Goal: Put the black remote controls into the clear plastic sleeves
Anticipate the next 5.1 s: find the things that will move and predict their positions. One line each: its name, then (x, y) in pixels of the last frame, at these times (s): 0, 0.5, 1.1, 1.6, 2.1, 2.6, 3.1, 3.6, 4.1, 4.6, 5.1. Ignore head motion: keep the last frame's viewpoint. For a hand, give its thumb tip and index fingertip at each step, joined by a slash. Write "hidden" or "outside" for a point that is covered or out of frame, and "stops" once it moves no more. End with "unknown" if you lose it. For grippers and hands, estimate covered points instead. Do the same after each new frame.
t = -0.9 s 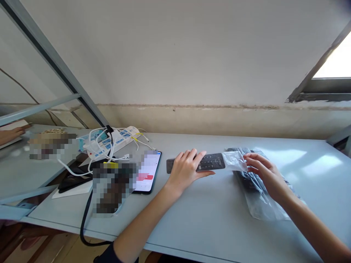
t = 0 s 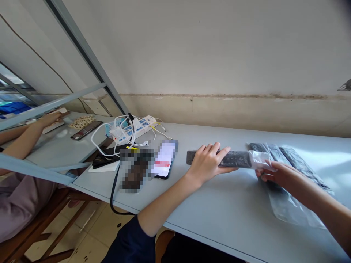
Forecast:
black remote control: (220, 159) (223, 162) (225, 164) (286, 152) (269, 143) (323, 144) (328, 151) (333, 159) (339, 167) stops
black remote control: (263, 164) (263, 164) (263, 164) (263, 164) (263, 164) (263, 164) (263, 164) (263, 164) (263, 164) (263, 165) (270, 154)
clear plastic sleeve: (229, 159) (235, 164) (234, 166) (226, 153) (226, 171) (219, 161) (216, 144) stops
clear plastic sleeve: (273, 187) (273, 187) (273, 187) (273, 187) (273, 187) (273, 187) (273, 187) (273, 187) (273, 187) (267, 184) (278, 169)
left hand: (239, 169)/(227, 149) (243, 174)/(230, 154) (237, 173)/(233, 155) (225, 159)/(219, 147) (234, 173)/(222, 167) (223, 160)/(224, 160) (230, 174)/(223, 170) (226, 166)/(222, 153) (226, 166)/(227, 151) (222, 160)/(221, 150) (224, 163)/(224, 149)
right hand: (261, 160)/(256, 169) (268, 161)/(254, 163) (256, 169)/(271, 189) (330, 145)/(322, 147) (311, 142)/(307, 141) (321, 147)/outside unknown

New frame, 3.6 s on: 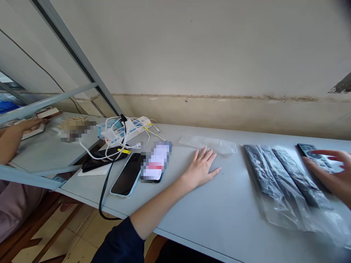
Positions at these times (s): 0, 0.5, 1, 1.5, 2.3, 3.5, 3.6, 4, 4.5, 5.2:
black remote control: (321, 161) (326, 169) stops
black remote control: (261, 171) (261, 171) (257, 168) (266, 159) (221, 170) (222, 171) (221, 172) (241, 164) outside outside
clear plastic sleeve: (268, 186) (268, 186) (260, 188) (272, 174) (237, 172) (239, 174) (235, 174) (239, 164) (232, 165) (223, 166)
left hand: (220, 169)/(216, 155) (220, 169)/(221, 154) (216, 162)/(215, 152) (218, 166)/(217, 151) (207, 170)/(220, 163) (232, 176)/(224, 165) (229, 176)/(226, 164) (219, 161)/(217, 155) (218, 157)/(206, 158) (214, 170)/(225, 175)

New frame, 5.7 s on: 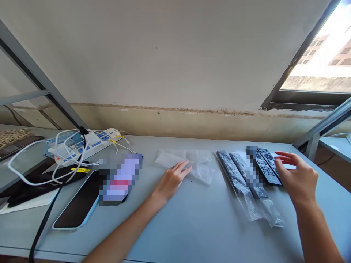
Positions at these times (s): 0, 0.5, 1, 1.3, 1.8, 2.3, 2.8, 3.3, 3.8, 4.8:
black remote control: (233, 172) (233, 172) (233, 172) (233, 172) (233, 172) (233, 172) (231, 173) (214, 173) (186, 174) (189, 175)
clear plastic sleeve: (185, 167) (183, 163) (184, 163) (184, 163) (185, 163) (190, 161) stops
clear plastic sleeve: (239, 185) (239, 185) (239, 185) (239, 185) (239, 185) (239, 185) (236, 193) (225, 189) (200, 173) (201, 173)
left hand: (181, 170)/(192, 169) (183, 170)/(191, 169) (182, 167)/(189, 168) (181, 169)/(188, 169) (182, 169)/(191, 169) (187, 174)/(193, 176) (191, 183)/(197, 186) (195, 177)/(202, 168) (177, 173)/(182, 170) (194, 175)/(184, 168)
right hand: (276, 157)/(274, 156) (250, 159)/(245, 157) (246, 160)/(241, 160) (242, 161)/(238, 161) (235, 164)/(231, 164) (226, 175)/(224, 166) (222, 178)/(223, 161) (214, 186)/(212, 171) (232, 163)/(227, 164) (228, 165)/(224, 169)

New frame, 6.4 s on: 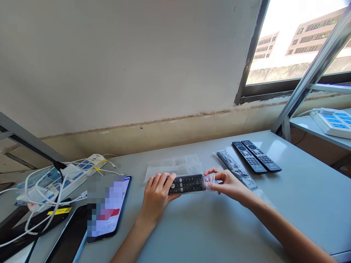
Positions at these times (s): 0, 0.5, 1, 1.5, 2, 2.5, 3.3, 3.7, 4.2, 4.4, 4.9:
black remote control: (181, 185) (188, 178) (197, 170) (281, 143) (275, 152) (270, 152) stops
clear plastic sleeve: (185, 184) (183, 179) (184, 176) (187, 189) (189, 197) (171, 170) (174, 179) (173, 177) stops
left hand: (180, 185)/(176, 177) (176, 183)/(171, 173) (176, 187)/(169, 175) (174, 182)/(170, 176) (191, 200)/(190, 202) (167, 177)/(174, 174) (178, 187)/(177, 191) (183, 188)/(183, 187) (180, 186)/(183, 182) (179, 186)/(177, 174) (184, 190)/(179, 176)
right hand: (202, 185)/(207, 192) (212, 175)/(213, 180) (219, 159)/(219, 161) (290, 138)/(297, 140) (276, 155)/(285, 154) (270, 156)/(273, 156) (229, 163)/(226, 166) (226, 171)/(224, 164) (230, 168)/(226, 159) (228, 166)/(226, 158) (227, 167)/(224, 159)

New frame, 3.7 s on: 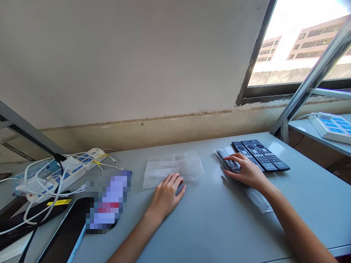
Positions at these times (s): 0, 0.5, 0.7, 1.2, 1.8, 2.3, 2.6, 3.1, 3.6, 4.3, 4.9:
left hand: (182, 184)/(183, 184) (180, 182)/(183, 179) (178, 182)/(176, 171) (183, 186)/(179, 173) (185, 187)/(180, 173) (184, 187)/(178, 170) (183, 187)/(182, 173) (164, 177)/(175, 172) (174, 183)/(178, 177) (172, 184)/(179, 177) (165, 181)/(176, 175)
right hand: (225, 169)/(223, 162) (229, 166)/(226, 158) (227, 165)/(225, 157) (226, 165)/(224, 158) (193, 191)/(187, 178) (196, 172)/(192, 165) (197, 174)/(192, 165) (201, 169)/(195, 165) (204, 170)/(200, 168) (201, 170)/(196, 164) (200, 166)/(201, 171)

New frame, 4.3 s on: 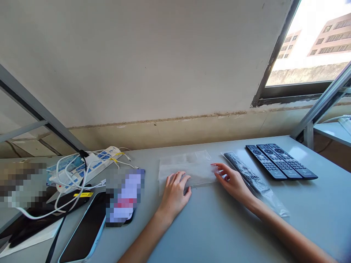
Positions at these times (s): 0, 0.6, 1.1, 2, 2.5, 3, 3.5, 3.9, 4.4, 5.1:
black remote control: (246, 172) (246, 172) (246, 172) (246, 172) (242, 170) (237, 166) (200, 196) (187, 186) (196, 188) (208, 175)
clear plastic sleeve: (256, 183) (256, 183) (256, 183) (256, 183) (250, 182) (241, 180) (210, 193) (198, 177) (201, 182) (201, 174)
left hand: (184, 186)/(191, 179) (178, 182)/(189, 177) (182, 184)/(188, 179) (178, 182)/(187, 174) (185, 181)/(190, 173) (190, 183)/(198, 175) (195, 190)/(201, 177) (179, 180)/(184, 174) (188, 181)/(188, 176) (181, 177)/(184, 173)
right hand: (215, 172)/(210, 167) (214, 169)/(215, 174) (213, 173)/(212, 174) (213, 170)/(211, 170) (230, 169)/(226, 160) (229, 168)/(226, 159) (205, 196)/(202, 191) (226, 164)/(223, 167) (218, 172)/(212, 179) (224, 168)/(223, 174)

